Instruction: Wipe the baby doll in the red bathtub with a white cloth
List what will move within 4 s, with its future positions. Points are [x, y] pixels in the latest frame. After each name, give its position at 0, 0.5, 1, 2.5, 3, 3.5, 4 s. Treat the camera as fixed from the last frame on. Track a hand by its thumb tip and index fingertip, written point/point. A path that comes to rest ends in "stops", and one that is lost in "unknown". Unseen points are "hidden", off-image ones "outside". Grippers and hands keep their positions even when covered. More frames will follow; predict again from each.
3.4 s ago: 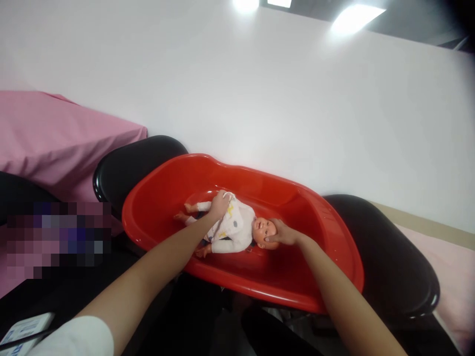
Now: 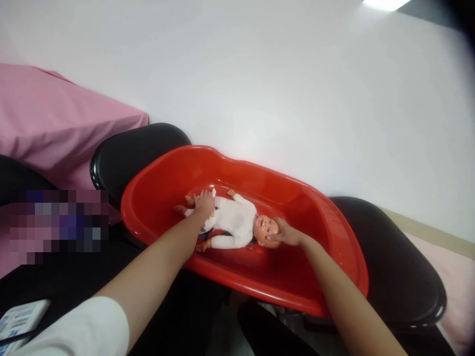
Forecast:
white patterned cloth: [207, 218] [232, 216] [217, 210] [232, 230] [233, 231] [235, 231] [243, 233]
left hand: [213, 198]/[214, 192] [255, 224]/[259, 218] [227, 202]/[229, 196] [244, 207]/[245, 200] unknown

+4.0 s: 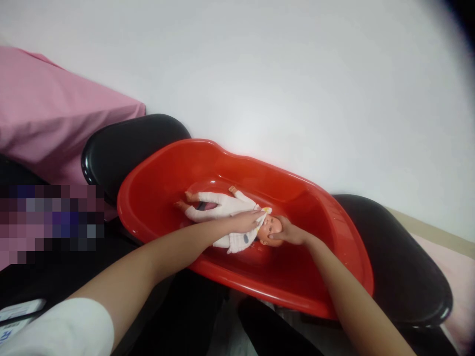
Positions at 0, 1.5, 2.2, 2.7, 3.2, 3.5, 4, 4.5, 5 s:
white patterned cloth: [246, 231] [242, 203] [246, 209] [248, 213] [236, 202] [222, 197] [246, 209] [234, 204] [223, 201]
left hand: [261, 222]/[268, 212] [244, 196]/[245, 191] unknown

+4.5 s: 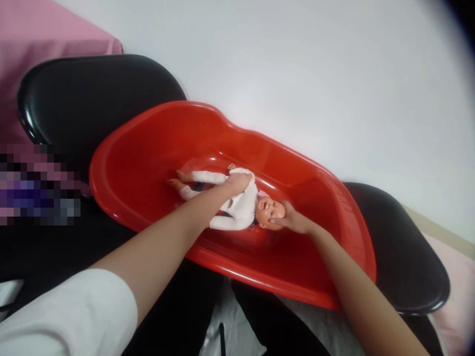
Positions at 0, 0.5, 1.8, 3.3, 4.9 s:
white patterned cloth: [235, 186] [223, 181] [240, 191] hidden [237, 187]

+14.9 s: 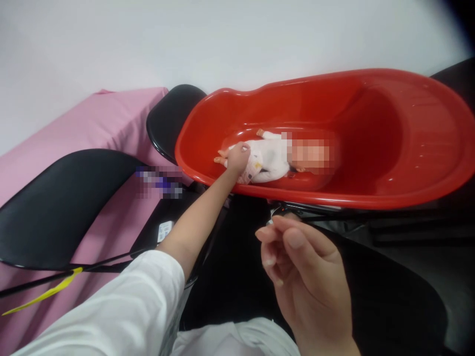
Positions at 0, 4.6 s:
right hand: [288, 231]/[277, 220] [402, 250]/[383, 276]

